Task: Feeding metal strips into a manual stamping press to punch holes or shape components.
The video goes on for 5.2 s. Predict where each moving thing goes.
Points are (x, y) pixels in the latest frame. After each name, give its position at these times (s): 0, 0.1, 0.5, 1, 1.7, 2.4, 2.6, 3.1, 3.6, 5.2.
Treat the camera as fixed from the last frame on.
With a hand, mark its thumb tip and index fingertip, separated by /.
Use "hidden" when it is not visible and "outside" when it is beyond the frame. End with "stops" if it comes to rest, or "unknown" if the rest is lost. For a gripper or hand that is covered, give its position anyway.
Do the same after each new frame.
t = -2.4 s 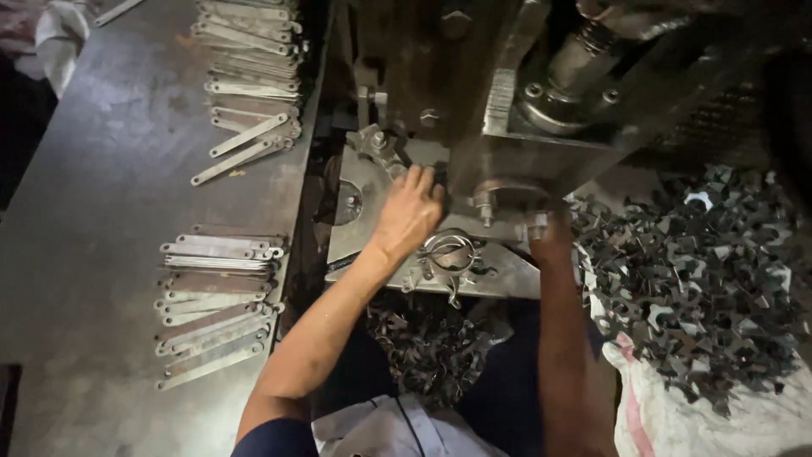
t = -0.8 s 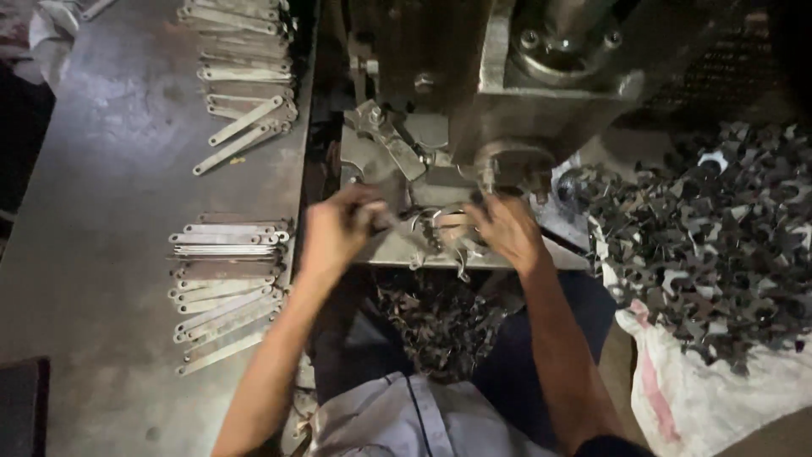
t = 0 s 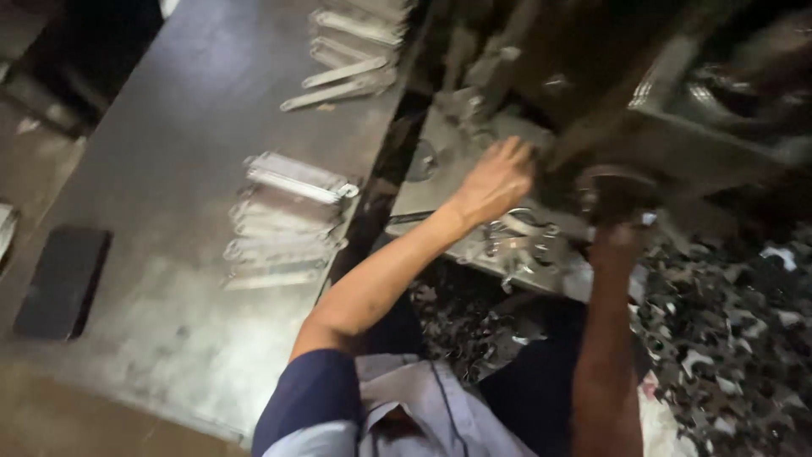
flat metal strip with end holes: hidden hidden (289, 244) (298, 248) (294, 241) (300, 236) (304, 236) (310, 233) (305, 230) hidden
left hand: (522, 184)/(520, 173) (510, 187)/(517, 168) (258, 239)/(266, 221) (262, 256)/(263, 239) (258, 250)/(268, 234) (267, 241)/(261, 230) (265, 241)/(265, 228) (276, 240)/(273, 228) (265, 238)/(268, 226) (541, 183)/(548, 165)
right hand: (603, 228)/(616, 223) (614, 227)/(620, 221) (614, 276)/(618, 271) (620, 271)/(624, 271) (578, 252)/(585, 238) (511, 229)/(540, 192) (500, 229)/(529, 195) (472, 315)/(486, 288) (517, 239)/(529, 238) (643, 227)/(632, 216)

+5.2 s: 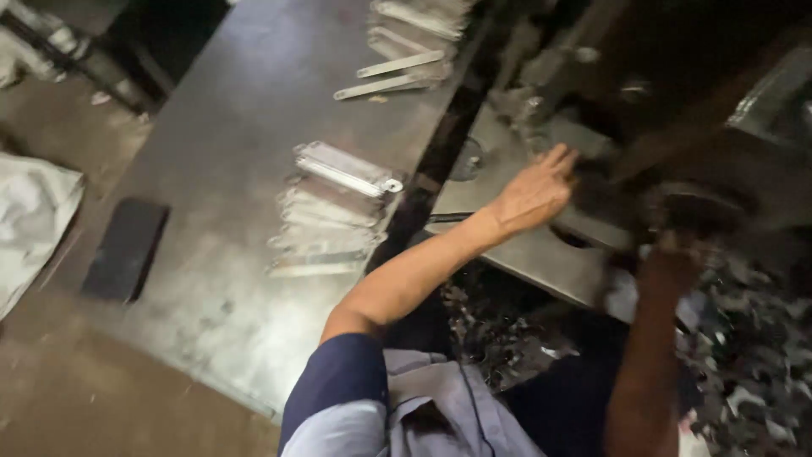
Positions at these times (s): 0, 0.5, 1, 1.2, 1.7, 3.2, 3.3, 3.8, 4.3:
bright metal strip with end holes: hidden (292, 239) (308, 236) (311, 236) (557, 206) (552, 234) (552, 234) (552, 234) (549, 227)
flat metal strip with end holes: hidden hidden hidden hidden (301, 240) (309, 253) (309, 249) (329, 229) (561, 232)
left hand: (566, 195)/(573, 178) (262, 248)/(260, 229) (278, 252)/(266, 232) (282, 231)/(273, 196) (531, 172)/(534, 166) (279, 261)/(287, 253) (283, 264)/(289, 258) (280, 268)/(280, 229) (528, 199)/(527, 193)

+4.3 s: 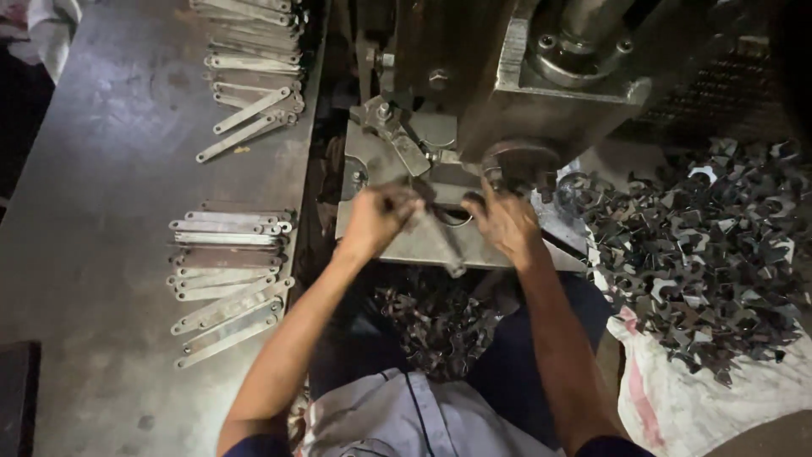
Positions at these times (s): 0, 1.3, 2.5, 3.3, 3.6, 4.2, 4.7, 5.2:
flat metal strip with end holes: (438, 236) (391, 277) (391, 277) hidden hidden hidden hidden hidden
flat metal strip with end holes: (228, 308) (228, 331) (476, 176) (459, 228) (459, 228) (453, 224) (435, 238) (435, 238)
flat metal strip with end holes: hidden hidden (231, 317) (231, 317) (235, 324) (424, 241) (469, 168) (457, 225)
left hand: (418, 208)/(416, 202) (183, 352)/(177, 335) (435, 168)/(437, 160) (216, 328)/(216, 309) (203, 341)/(199, 328) (401, 220)/(398, 213) (432, 161)/(438, 153) (395, 229)/(409, 207)
right hand: (477, 206)/(492, 176) (532, 259)/(535, 256) (523, 194)/(525, 186) (542, 251)/(542, 250) (527, 252)/(538, 247) (472, 212)/(484, 186) (532, 188)/(532, 176) (552, 202)/(557, 195)

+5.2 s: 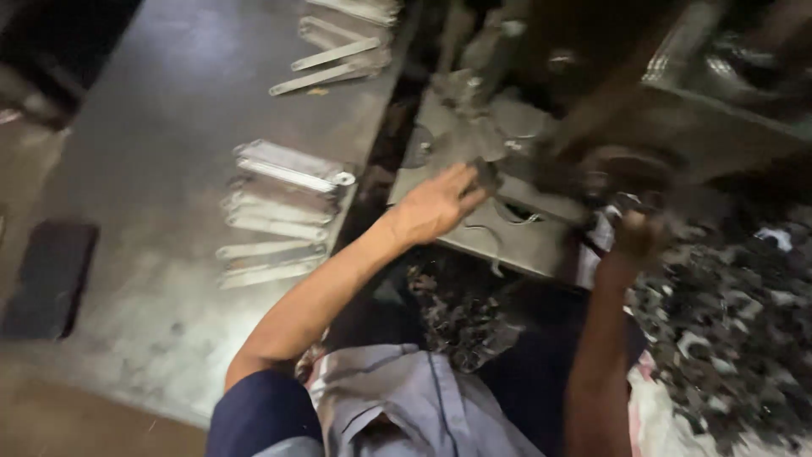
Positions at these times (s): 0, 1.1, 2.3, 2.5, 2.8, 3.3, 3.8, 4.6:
dark tarnished metal strip: (269, 259) (291, 223) hidden hidden hidden hidden hidden hidden
flat metal strip with end holes: (264, 248) (264, 248) (264, 248) (264, 248) (264, 248) (344, 216) (577, 174) hidden
left hand: (458, 211)/(479, 191) (242, 222)/(250, 213) (501, 178)/(522, 151) (402, 226)/(419, 205) (240, 270)/(242, 253) (363, 225)/(365, 203) (544, 155)/(548, 150) (299, 287)/(300, 251)
right hand: (620, 227)/(626, 221) (558, 264)/(560, 258) (633, 215)/(636, 206) (603, 253)/(602, 248) (579, 268)/(585, 266) (562, 248)/(573, 231) (615, 216)/(614, 206) (605, 272)/(606, 264)

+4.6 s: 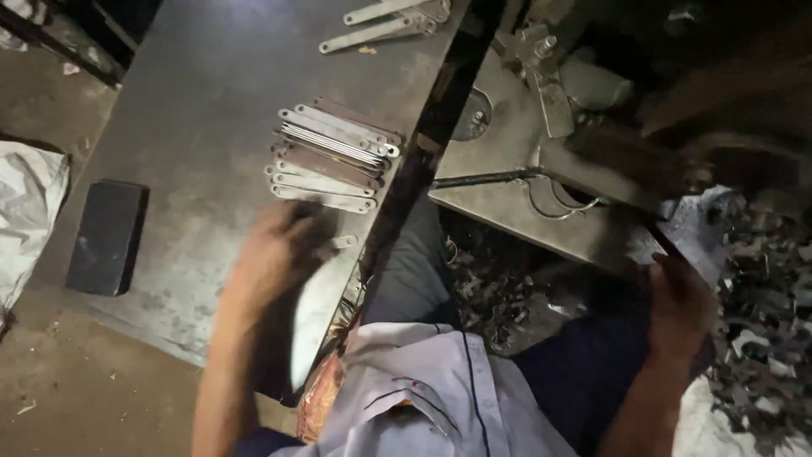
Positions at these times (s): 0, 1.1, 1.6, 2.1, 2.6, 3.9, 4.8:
pale metal strip with end holes: (311, 244) (596, 184) hidden hidden hidden hidden hidden
stack of flat metal strips: (334, 146) (334, 146) (334, 146) (334, 146) (334, 146) (334, 146) (347, 178)
left hand: (329, 254)/(331, 219) (590, 141)/(588, 133) (594, 148)/(599, 131) (376, 208)/(381, 190) (312, 199)/(303, 185) (571, 145)/(591, 118) (372, 199)/(364, 148)
right hand: (660, 266)/(662, 257) (640, 204)/(626, 195) (686, 193)/(720, 180) (665, 275)/(668, 268) (654, 270)/(660, 262) (699, 193)/(725, 184) (658, 273)/(659, 269)

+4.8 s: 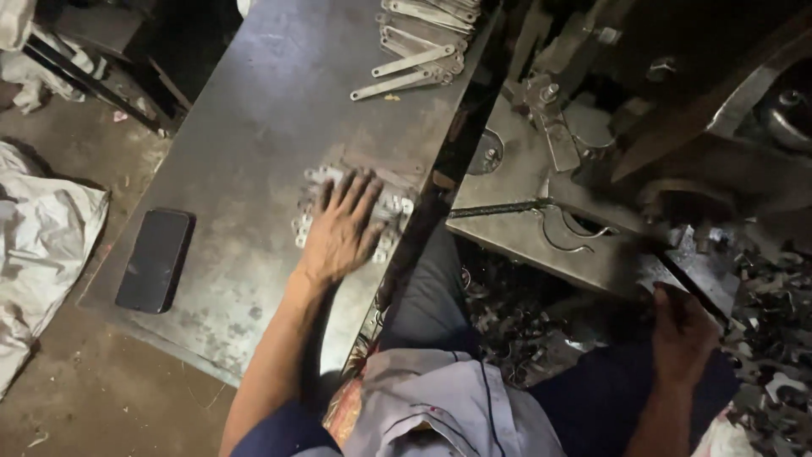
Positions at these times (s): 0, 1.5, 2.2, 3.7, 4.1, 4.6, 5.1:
brownish metal strip with end holes: hidden (397, 165) (642, 183) hidden hidden hidden hidden
brownish metal strip with end holes: hidden hidden (373, 160) hidden (341, 187) (370, 172) (405, 174)
left hand: (383, 228)/(376, 182) (358, 156)/(369, 140) (584, 153)/(598, 145) (339, 186)/(344, 160) (323, 194)/(321, 187) (319, 176)/(324, 167) (368, 163)/(370, 162)
right hand: (661, 291)/(662, 288) (646, 280)/(652, 274) (678, 224)/(685, 219) (709, 292)/(710, 287) (683, 293)/(683, 290) (685, 289)/(686, 287) (694, 290)/(703, 286)

